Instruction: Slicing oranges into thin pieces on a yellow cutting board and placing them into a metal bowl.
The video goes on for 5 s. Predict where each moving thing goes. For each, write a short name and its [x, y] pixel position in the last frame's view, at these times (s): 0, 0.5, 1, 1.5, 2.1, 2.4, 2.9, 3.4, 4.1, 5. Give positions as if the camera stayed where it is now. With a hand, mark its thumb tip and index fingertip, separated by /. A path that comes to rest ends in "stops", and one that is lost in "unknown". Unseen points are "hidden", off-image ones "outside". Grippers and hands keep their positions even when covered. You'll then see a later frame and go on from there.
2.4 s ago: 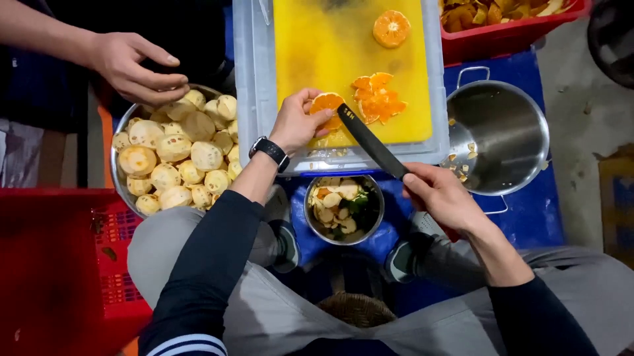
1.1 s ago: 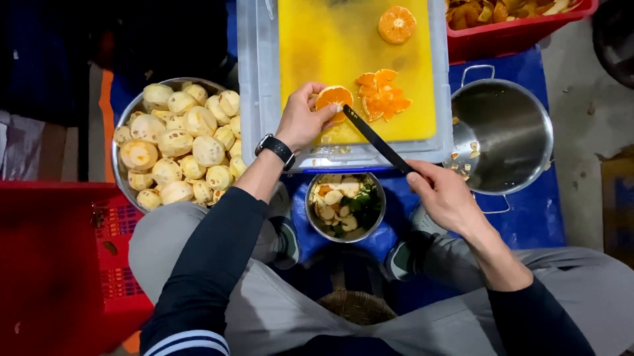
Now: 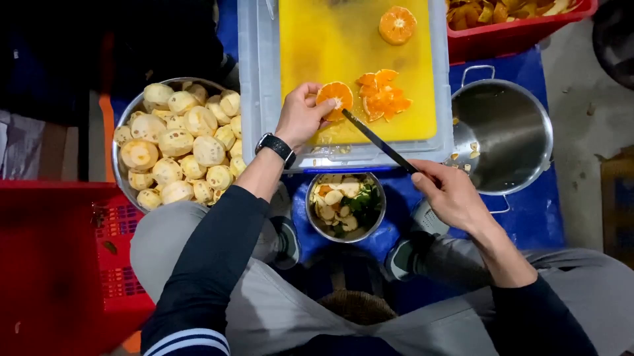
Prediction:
knife with red handle: [404, 164] [400, 154] [392, 164] [387, 167] [398, 161] [400, 162] [405, 155] [399, 165] [398, 165] [378, 170]
peeled orange half: [335, 101] [332, 102] [329, 95] [326, 89] [349, 104] [342, 106] [331, 112] [334, 101] [335, 95] [329, 99]
left hand: [336, 100]/[329, 90] [328, 91]/[326, 90] [329, 86]/[322, 81] [313, 69]/[319, 75] [348, 117]/[352, 105] [329, 119]/[324, 92] [334, 107]/[328, 99] [337, 99]/[325, 86] [335, 96]/[320, 86] [314, 77]/[315, 86]
right hand: [416, 175]/[408, 163] [415, 173]/[406, 154] [407, 179]/[398, 163] [403, 178]/[392, 164] [408, 170]/[401, 161] [408, 170]/[402, 159] [415, 164]/[406, 154] [413, 171]/[399, 164] [412, 174]/[403, 164] [394, 179]/[385, 167]

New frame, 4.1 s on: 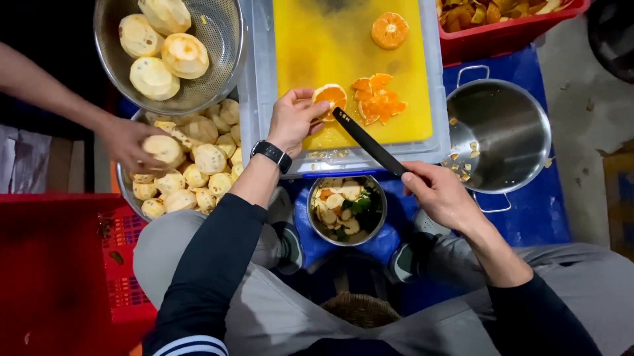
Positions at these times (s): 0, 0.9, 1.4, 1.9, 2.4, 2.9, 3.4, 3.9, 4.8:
knife with red handle: [393, 167] [374, 172] [392, 159] [352, 150] [342, 135] [343, 152] [332, 136] [380, 184] [345, 152]
peeled orange half: [330, 101] [324, 104] [324, 111] [322, 111] [323, 109] [321, 109] [322, 109] [324, 114] [327, 114]
left hand: [329, 102]/[315, 93] [308, 84]/[310, 93] [317, 111]/[312, 97] [329, 124]/[319, 99] [327, 122]/[320, 100] [323, 125]/[314, 106] [319, 123]/[315, 107] [308, 126]/[329, 102] [332, 129]/[323, 104]
right hand: [407, 175]/[398, 166] [389, 181]/[380, 170] [396, 181]/[390, 164] [352, 161]/[350, 143] [336, 143]/[335, 128] [342, 165]/[335, 145] [329, 151]/[329, 134] [381, 208]/[375, 184] [346, 165]/[346, 147]

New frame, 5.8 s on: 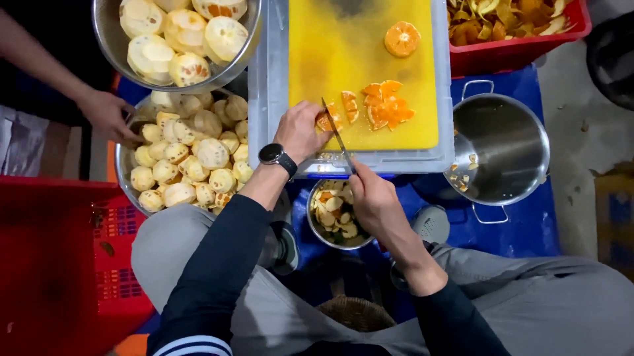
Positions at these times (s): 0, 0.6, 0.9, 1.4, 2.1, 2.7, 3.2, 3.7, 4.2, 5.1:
knife with red handle: [348, 159] [350, 163] [361, 148] [426, 140] [384, 154] [501, 187] [497, 186] [425, 155] [505, 178] [431, 141]
peeled orange half: [330, 118] [333, 116] [322, 121] [357, 101] hidden hidden hidden hidden hidden hidden
peeled orange half: [402, 40] [402, 40] [402, 40] [402, 40] [402, 40] [402, 40] [402, 40] [402, 40] [402, 40] [395, 64]
pile of chopped orange pieces: [387, 105] [387, 105] [387, 105] [389, 105] [377, 85] [521, 122] [463, 168] stops
left hand: [331, 132]/[325, 113] [331, 133]/[325, 120] [332, 134]/[318, 113] [368, 98]/[351, 78] [383, 81]/[374, 69] [525, 120]/[519, 106] [511, 139]/[512, 128] [375, 88]/[379, 80] [486, 110]/[496, 101] [409, 66]/[400, 52]
right hand: [349, 173]/[348, 157] [357, 182]/[353, 165] [362, 163]/[360, 143] [424, 152]/[425, 139] [390, 148]/[382, 137] [510, 179]/[504, 168] [487, 188]/[490, 187] [435, 161]/[427, 156] [511, 184]/[509, 174] [429, 155]/[429, 138]

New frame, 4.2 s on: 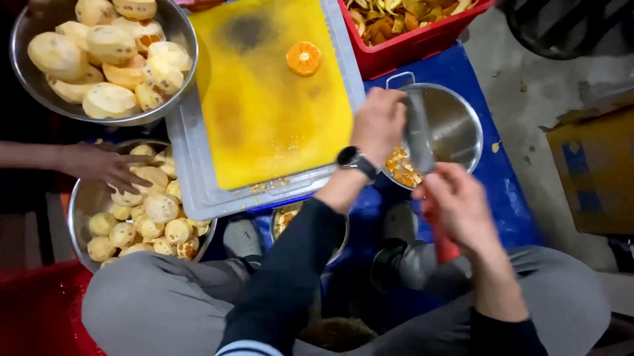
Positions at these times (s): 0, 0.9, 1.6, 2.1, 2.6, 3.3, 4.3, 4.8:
knife with red handle: [425, 170] [352, 149] [307, 179] [318, 185] [314, 181] [317, 184] [287, 166] [286, 162]
peeled orange half: [303, 58] [306, 81] [266, 146] [272, 144] [251, 137] [262, 142] [271, 148] [271, 147]
left hand: [399, 106]/[404, 95] [317, 80]/[308, 69] [270, 175]/[251, 132] [273, 159]/[269, 137] [241, 143]/[243, 138] [257, 144]/[258, 136] [279, 160]/[270, 139] [282, 162]/[269, 138]
right hand: [429, 176]/[430, 164] [351, 164]/[352, 146] [312, 193]/[306, 184] [328, 191]/[317, 190] [325, 190]/[313, 187] [324, 194]/[315, 190] [292, 181]/[295, 174] [291, 176]/[292, 171]

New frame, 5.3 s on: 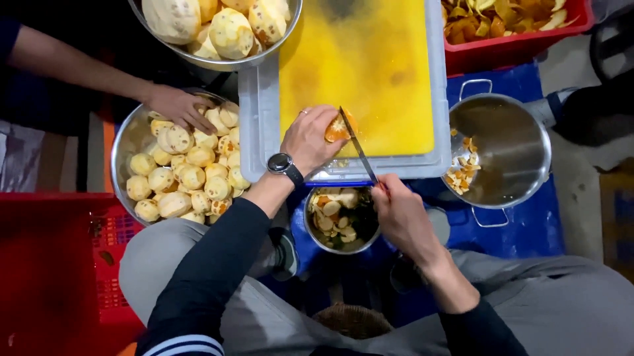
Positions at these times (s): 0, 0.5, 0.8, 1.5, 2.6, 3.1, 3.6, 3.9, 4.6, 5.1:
knife with red handle: [369, 171] [374, 169] [369, 168] [377, 172] [391, 176] [372, 165] [356, 173] [353, 154] [402, 162] [403, 166]
peeled orange half: [341, 126] [341, 124] [341, 123] [340, 122] [306, 109] [339, 124] [340, 124] [341, 123] [352, 117] [352, 122]
left hand: [345, 138]/[339, 114] [344, 138]/[343, 122] [344, 137]/[342, 122] [343, 137]/[340, 125] [311, 121]/[303, 91] [340, 139]/[335, 116] [342, 137]/[336, 119] [341, 136]/[336, 119] [340, 134]/[356, 97] [358, 142]/[346, 114]
right hand: [373, 190]/[369, 183] [378, 184]/[372, 176] [375, 188]/[368, 180] [380, 188]/[373, 181] [408, 189]/[401, 177] [377, 184]/[372, 174] [360, 187]/[359, 176] [352, 169]/[356, 164] [408, 173]/[401, 165] [408, 184]/[402, 175]

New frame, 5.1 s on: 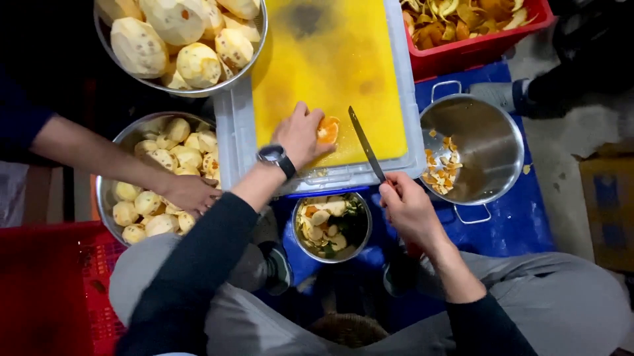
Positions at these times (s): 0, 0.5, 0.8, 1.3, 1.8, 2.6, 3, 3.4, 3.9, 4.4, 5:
knife with red handle: [377, 170] [357, 163] [354, 170] [351, 167] [351, 168] [352, 170] [352, 171] [352, 165] [338, 178] [333, 166] [341, 182]
peeled orange half: [327, 131] [322, 132] [323, 132] [324, 131] [325, 131] [326, 129] [326, 128] [314, 135] [311, 135] stops
left hand: [334, 150]/[321, 124] [326, 151]/[310, 121] [333, 145]/[319, 118] [330, 145]/[321, 120] [328, 145]/[321, 124] [329, 141]/[321, 123] [325, 140]/[320, 122] [318, 149]/[304, 122] [318, 145]/[309, 125] [319, 143]/[309, 125] [309, 143]/[300, 127]
right hand: [383, 187]/[378, 179] [361, 179]/[359, 169] [357, 187]/[353, 179] [352, 175]/[350, 173] [352, 178]/[353, 174] [353, 184]/[353, 179] [353, 185]/[355, 177] [357, 182]/[355, 176] [340, 194]/[341, 188] [337, 179]/[337, 177] [341, 194]/[341, 193]

